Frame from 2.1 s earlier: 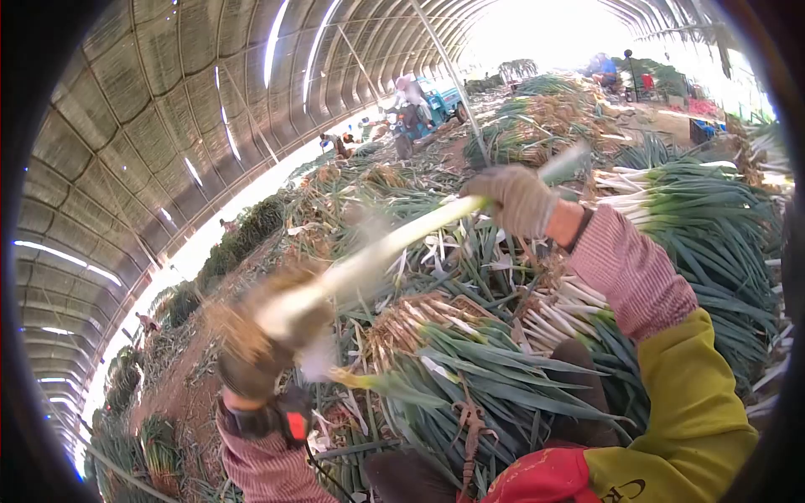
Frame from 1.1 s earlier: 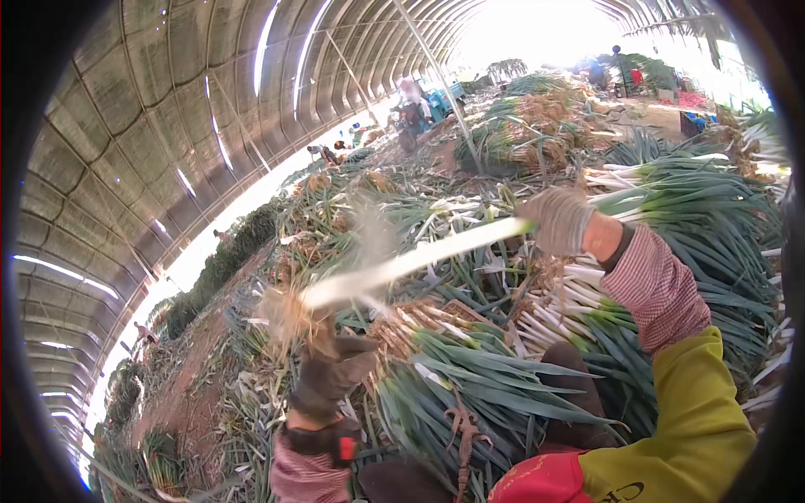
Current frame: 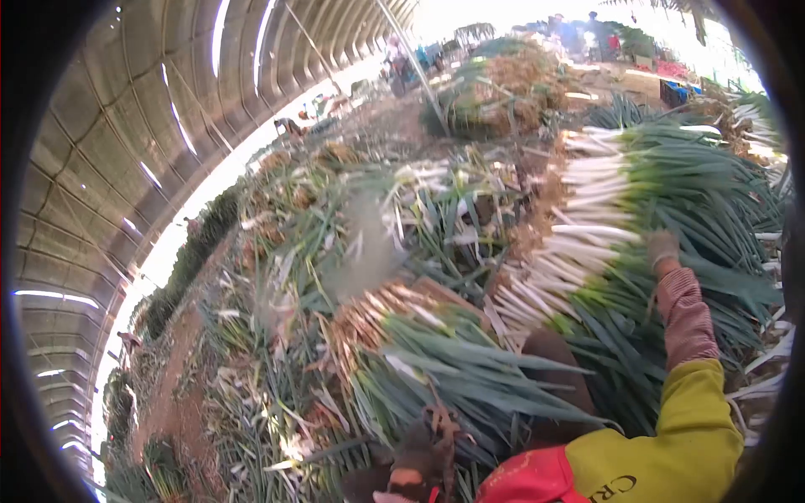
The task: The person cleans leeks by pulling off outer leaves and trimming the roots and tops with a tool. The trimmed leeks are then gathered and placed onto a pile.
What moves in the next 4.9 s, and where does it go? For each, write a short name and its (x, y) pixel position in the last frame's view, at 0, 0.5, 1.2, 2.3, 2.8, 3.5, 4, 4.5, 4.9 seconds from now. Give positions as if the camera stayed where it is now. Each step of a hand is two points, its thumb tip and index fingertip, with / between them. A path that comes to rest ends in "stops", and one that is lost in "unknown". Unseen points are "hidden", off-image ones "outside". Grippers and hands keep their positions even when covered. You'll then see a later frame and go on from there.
metal leek-cleaning tool with hose: (443, 428) (439, 422) (328, 409) (391, 433) (410, 455) (436, 452) (407, 435) (377, 402) (374, 406)
small bunch of leeks: hidden hidden hidden (403, 405) (421, 390) (426, 393) (420, 401) stops
left hand: (449, 431)/(425, 423) (460, 445)/(443, 425) (342, 415)/(337, 416) (411, 444)/(387, 438) (429, 486)/(407, 468) (447, 490)/(427, 471) (422, 463)/(405, 449) (389, 416)/(379, 415) (385, 416)/(377, 418)
right hand: (653, 248)/(647, 242) (658, 246)/(649, 232) (385, 429)/(378, 385) (427, 410)/(422, 402) (427, 406)/(429, 390) (433, 404)/(427, 378) (433, 414)/(425, 394) stops

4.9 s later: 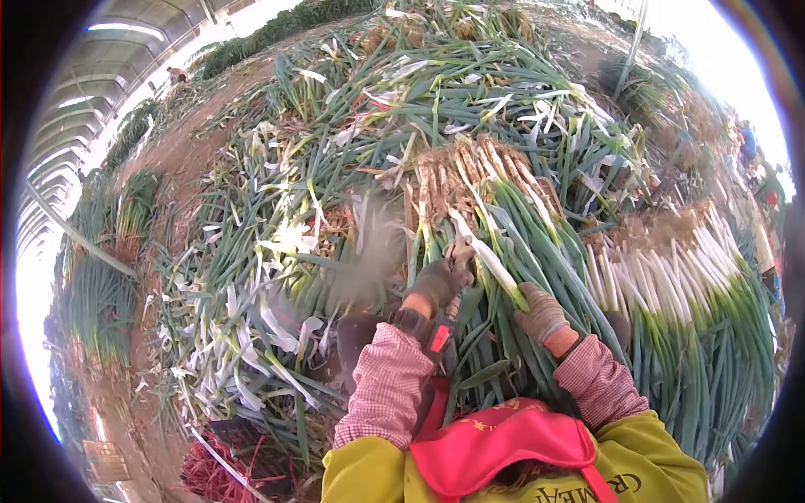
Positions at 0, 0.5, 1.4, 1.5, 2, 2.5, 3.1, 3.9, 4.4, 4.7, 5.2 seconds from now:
metal leek-cleaning tool with hose: (459, 258) (478, 305) (458, 268) (461, 271) (460, 268) (457, 261) (454, 288) (455, 304) (470, 315) (470, 307) (460, 240)
small bunch of leeks: (513, 290) (519, 288) (519, 301) (520, 298) (520, 298) (517, 292) (569, 254) (493, 243) (501, 244) stops
left hand: (468, 278)/(448, 272) (479, 336)/(468, 315) (467, 290)/(459, 291) (466, 295)/(458, 292) (466, 293)/(458, 296) (465, 286)/(456, 284) (468, 313)/(454, 304) (464, 338)/(444, 319) (471, 352)/(456, 332) (473, 342)/(458, 325) (464, 266)/(447, 257)
right hand: (517, 315)/(522, 289) (519, 312)/(528, 284) (525, 326)/(529, 295) (525, 325)/(529, 295) (522, 321)/(528, 293) (519, 314)/(525, 288) (570, 263)/(560, 270) (487, 278)/(487, 269) (498, 260)/(500, 256) (498, 260)/(503, 257) (494, 268)/(501, 255)

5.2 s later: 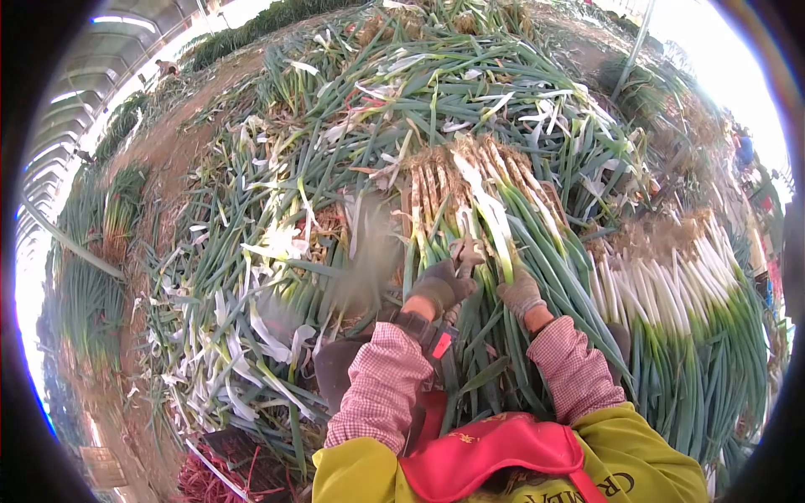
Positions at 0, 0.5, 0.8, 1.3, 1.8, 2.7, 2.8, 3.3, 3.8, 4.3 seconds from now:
metal leek-cleaning tool with hose: (467, 255) (458, 227) (459, 280) (490, 371) (492, 311) (504, 404) (494, 388) (494, 308) (506, 349) (506, 349)
small bunch of leeks: (506, 262) (500, 251) (483, 254) (521, 290) (537, 323) (543, 319) (545, 325) (563, 341) (614, 399) (652, 403)
left hand: (470, 284)/(451, 272) (474, 252)/(454, 238) (463, 312)/(449, 298) (478, 412)/(470, 387) (494, 346)/(475, 323) (484, 453)/(477, 424) (481, 433)/(472, 406) (500, 345)/(486, 330) (538, 282)/(511, 244) (555, 216)/(538, 187)
right hand: (500, 284)/(507, 269) (488, 278)/(502, 260) (482, 278)/(491, 265) (516, 314)/(535, 291) (530, 348)/(544, 324) (539, 336)/(546, 315) (543, 344)/(548, 320) (564, 353)/(556, 335) (626, 412)/(600, 393) (648, 429)/(642, 412)

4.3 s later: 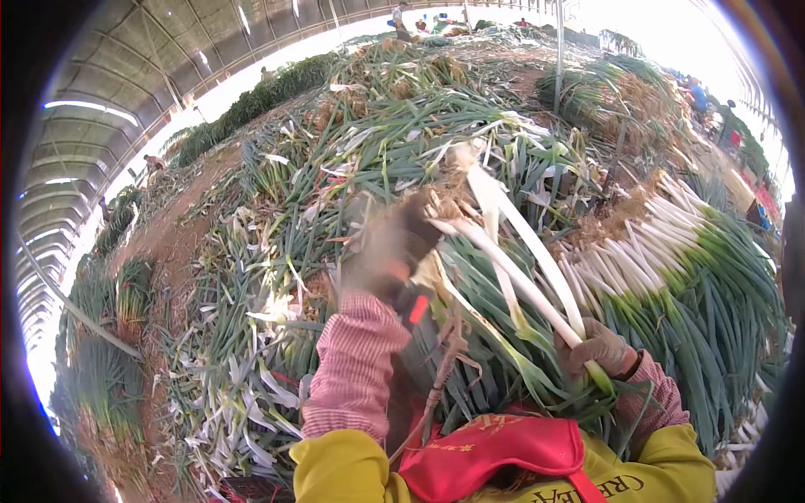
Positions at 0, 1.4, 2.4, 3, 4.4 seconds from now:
metal leek-cleaning tool with hose: (453, 340) (453, 340) (453, 340) (453, 340) (425, 302)
long loose leek leaf: (509, 348) (521, 351) (512, 342) (345, 349) hidden
left hand: (434, 221)/(422, 206) (172, 174)/(161, 147) (457, 352)/(459, 339) (253, 340)/(247, 335) (433, 339)/(417, 321)

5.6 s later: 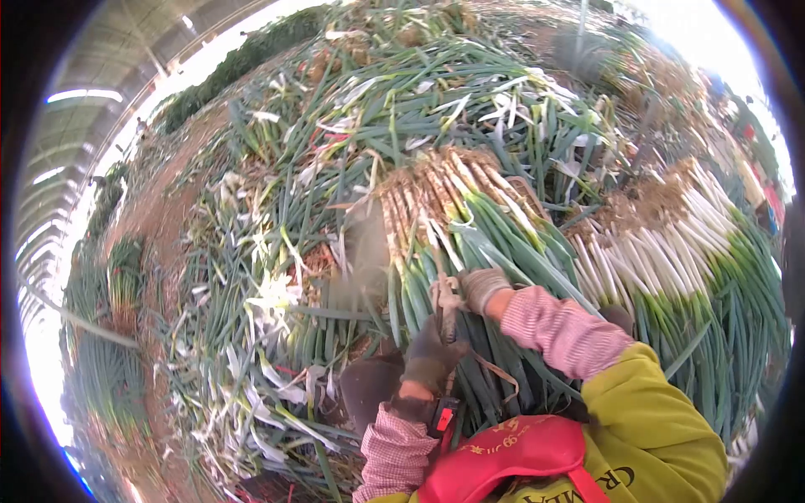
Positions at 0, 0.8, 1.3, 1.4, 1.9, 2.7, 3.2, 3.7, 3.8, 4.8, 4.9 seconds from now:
metal leek-cleaning tool with hose: (447, 297) (439, 286) (459, 307) (473, 305) (522, 302) (503, 308) (482, 312) (505, 288) (503, 277) (525, 313) (522, 314)
small bunch of leeks: (459, 268) (484, 241) (549, 248) (578, 248) (582, 275) (508, 226) (555, 300) (552, 314) (552, 314) (582, 338) (582, 341)
left hand: (464, 343)/(438, 321) (465, 328)/(434, 309) (474, 361)/(448, 334) (487, 366)/(462, 334) (527, 354)/(505, 330) (516, 355)/(488, 332) (500, 360)/(480, 334) (520, 337)/(495, 313) (516, 321)/(492, 299) (534, 371)/(513, 340) (533, 377)/(513, 345)
right hand: (469, 288)/(468, 277) (477, 260)/(493, 246) (547, 270)/(551, 258) (573, 275)/(571, 259) (572, 296)/(583, 279) (506, 237)/(520, 221) (554, 308)/(554, 302) (552, 316)/(548, 318) (551, 316)/(548, 319) (592, 336)/(578, 348) (593, 337)/(578, 350)

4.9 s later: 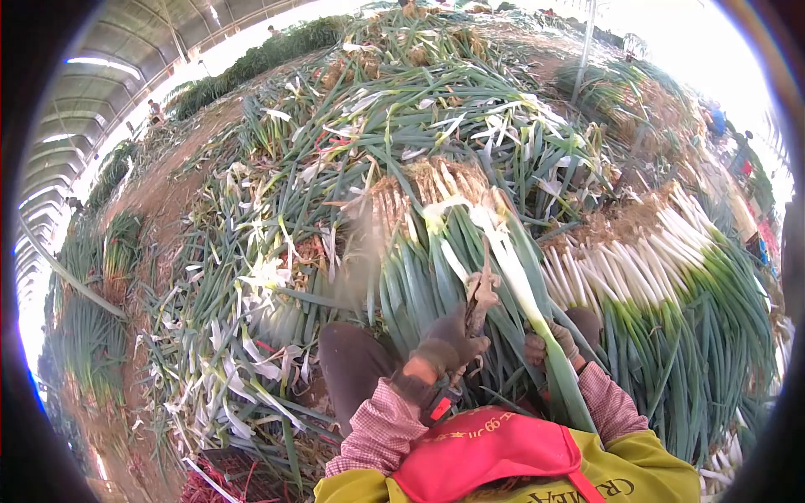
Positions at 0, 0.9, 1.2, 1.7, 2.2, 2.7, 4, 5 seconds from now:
metal leek-cleaning tool with hose: (481, 290) (459, 292) (451, 287) (365, 280) (414, 282) (460, 255) (445, 276) (471, 266)
small bunch of leeks: (536, 318) (525, 341) (523, 335) (567, 231) (484, 269) (547, 283) (585, 280) (509, 257)
left hand: (486, 343)/(470, 315) (458, 338)/(448, 311) (450, 328)/(437, 302) (391, 307)/(377, 295) (430, 321)/(407, 297) (460, 292)/(446, 277) (454, 317)/(438, 292) (473, 304)/(456, 287)
right hand: (546, 315)/(532, 325) (519, 361)/(531, 353) (518, 355)/(530, 347) (562, 238)/(560, 243) (475, 283)/(494, 268) (537, 295)/(543, 295) (575, 290)/(579, 285) (503, 262)/(508, 267)

